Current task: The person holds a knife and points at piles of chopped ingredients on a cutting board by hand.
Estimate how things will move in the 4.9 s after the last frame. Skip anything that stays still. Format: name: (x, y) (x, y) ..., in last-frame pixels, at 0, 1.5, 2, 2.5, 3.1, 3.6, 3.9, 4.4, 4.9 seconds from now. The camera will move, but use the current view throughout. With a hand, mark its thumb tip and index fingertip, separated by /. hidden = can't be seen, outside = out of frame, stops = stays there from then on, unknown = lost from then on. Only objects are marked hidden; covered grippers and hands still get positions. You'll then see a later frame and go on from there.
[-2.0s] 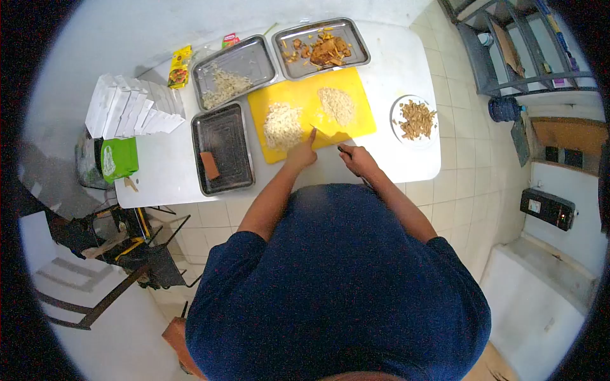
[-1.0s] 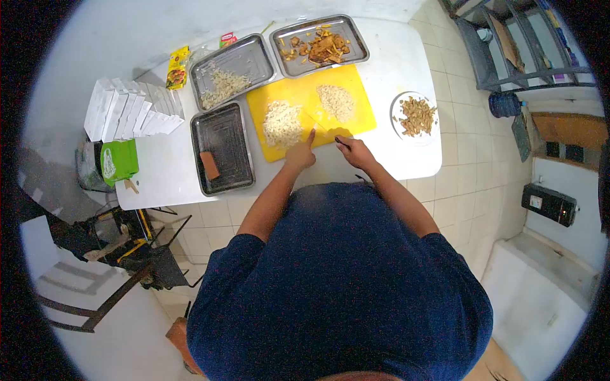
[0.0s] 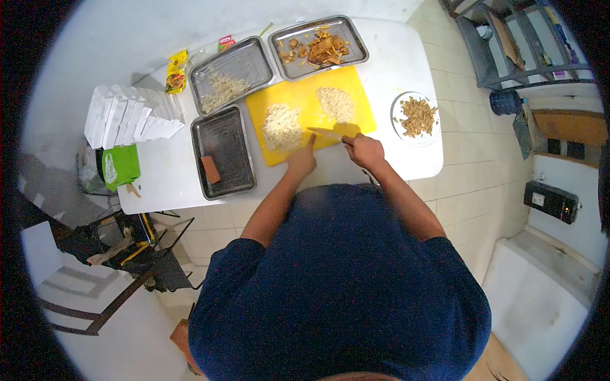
left hand: (309, 159)/(312, 134) (309, 161)/(313, 133) (309, 160)/(313, 133) (307, 163)/(312, 135) (311, 162)/(313, 135) (316, 130)/(319, 110) (315, 135)/(316, 115) (316, 140)/(318, 117) (317, 142)/(318, 118)
right hand: (348, 146)/(347, 142) (343, 145)/(344, 139) (339, 144)/(340, 138) (340, 148)/(341, 142) (340, 147)/(341, 141) (354, 148)/(357, 146) (352, 143)/(354, 140) (346, 137)/(350, 135) (344, 133)/(346, 130)

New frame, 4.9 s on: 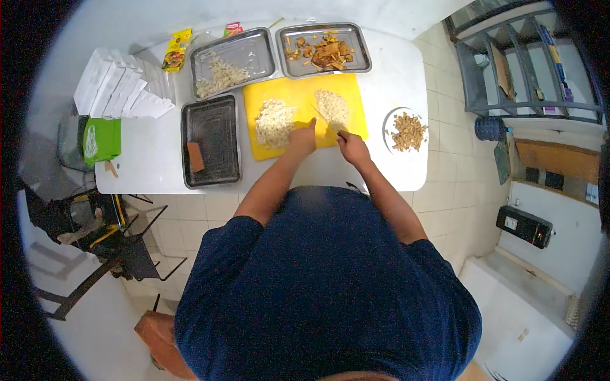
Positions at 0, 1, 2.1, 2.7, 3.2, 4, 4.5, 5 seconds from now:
kitchen knife with black handle: (333, 128) (327, 124) (334, 135) (336, 133) (335, 136) (336, 139) (331, 139) (325, 152)
left hand: (308, 143)/(313, 119) (311, 145)/(312, 117) (310, 146)/(312, 118) (311, 148)/(311, 120) (308, 143)/(311, 118) (311, 142)/(309, 117) (308, 126)/(306, 126) (298, 129)/(301, 124)
right hand: (338, 138)/(340, 135) (335, 137)/(336, 134) (340, 144)/(343, 145) (342, 143)/(346, 142) (340, 143)/(342, 142) (342, 149)/(346, 149) (338, 149)/(341, 148) (334, 160)/(335, 160)

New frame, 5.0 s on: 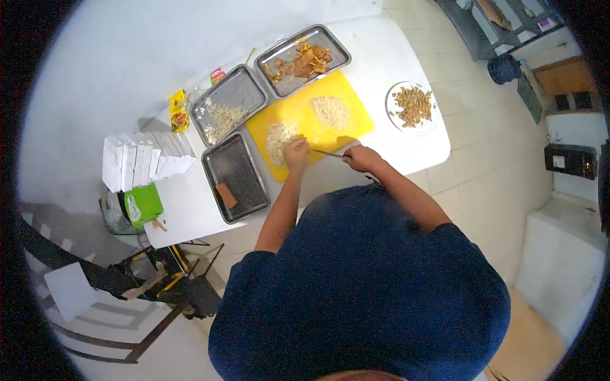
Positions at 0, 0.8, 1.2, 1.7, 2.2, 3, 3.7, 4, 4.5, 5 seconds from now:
kitchen knife with black handle: (335, 155) (341, 143) (340, 145) (335, 145) (331, 137) (336, 139) (326, 144) (319, 139) (321, 143) (334, 133)
left hand: (304, 143)/(306, 137) (322, 159)/(316, 146) (324, 166)/(317, 145) (326, 169)/(317, 148) (325, 169)/(317, 147) (312, 156)/(309, 146) (276, 136)/(275, 133) (284, 133)/(281, 129) (297, 123)/(290, 118) (303, 113)/(307, 106)
right hand: (345, 160)/(347, 159) (351, 154)/(351, 147) (354, 162)/(357, 150) (350, 165)/(352, 153) (338, 151)/(346, 145) (346, 152)/(353, 149) (341, 159)/(346, 158) (335, 154)/(340, 157) (340, 156)/(340, 161) (352, 150)/(358, 151)

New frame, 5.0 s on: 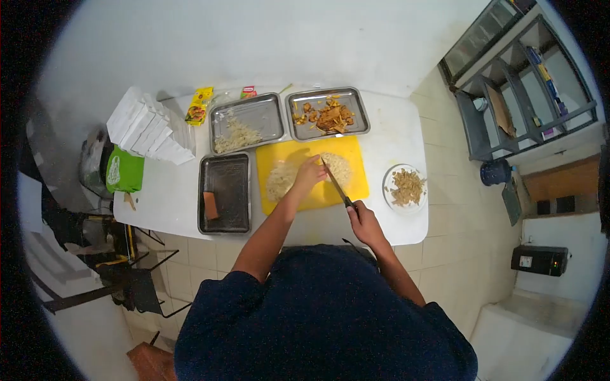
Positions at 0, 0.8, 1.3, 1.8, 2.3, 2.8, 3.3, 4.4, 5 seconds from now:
kitchen knife with black handle: (339, 189) (343, 201) (339, 197) (332, 196) (329, 198) (335, 199) stops
small pale piece of chopped food: hidden hidden hidden (274, 164) (286, 167) (312, 181) (315, 182) stops
left hand: (317, 162)/(321, 157) (286, 161)/(283, 159) (281, 175)/(279, 168) (276, 166)/(279, 163) (279, 164)/(288, 162) (308, 175)/(310, 174) (310, 198)/(314, 182) (312, 208)/(318, 187) (311, 206)/(317, 185)

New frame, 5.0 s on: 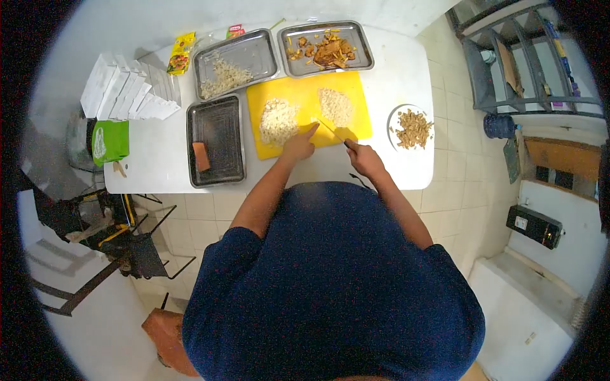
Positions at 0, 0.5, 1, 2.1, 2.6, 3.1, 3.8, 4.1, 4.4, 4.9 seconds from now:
left hand: (310, 147)/(317, 124) (307, 145)/(316, 125) (308, 145)/(316, 123) (322, 152)/(310, 122) (321, 148)/(310, 125) (319, 154)/(307, 127) (315, 153)/(313, 126) (315, 150)/(313, 126) (314, 144)/(312, 121) (302, 125)/(311, 107)

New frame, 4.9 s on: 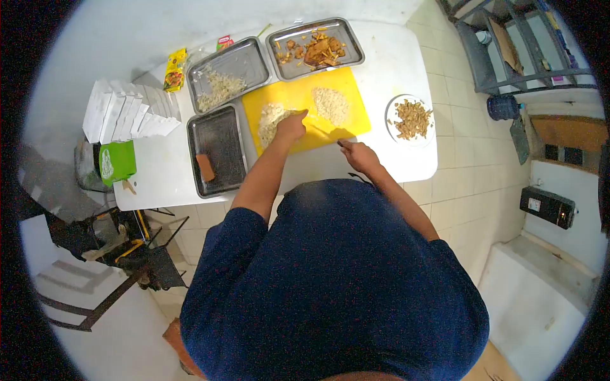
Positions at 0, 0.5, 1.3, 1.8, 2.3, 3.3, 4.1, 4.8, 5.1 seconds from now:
left hand: (300, 127)/(306, 108) (308, 139)/(306, 118) (316, 145)/(307, 124) (312, 147)/(308, 124) (311, 149)/(308, 124) (309, 149)/(306, 126) (309, 147)/(307, 125) (307, 149)/(306, 126) (306, 151)/(306, 127)

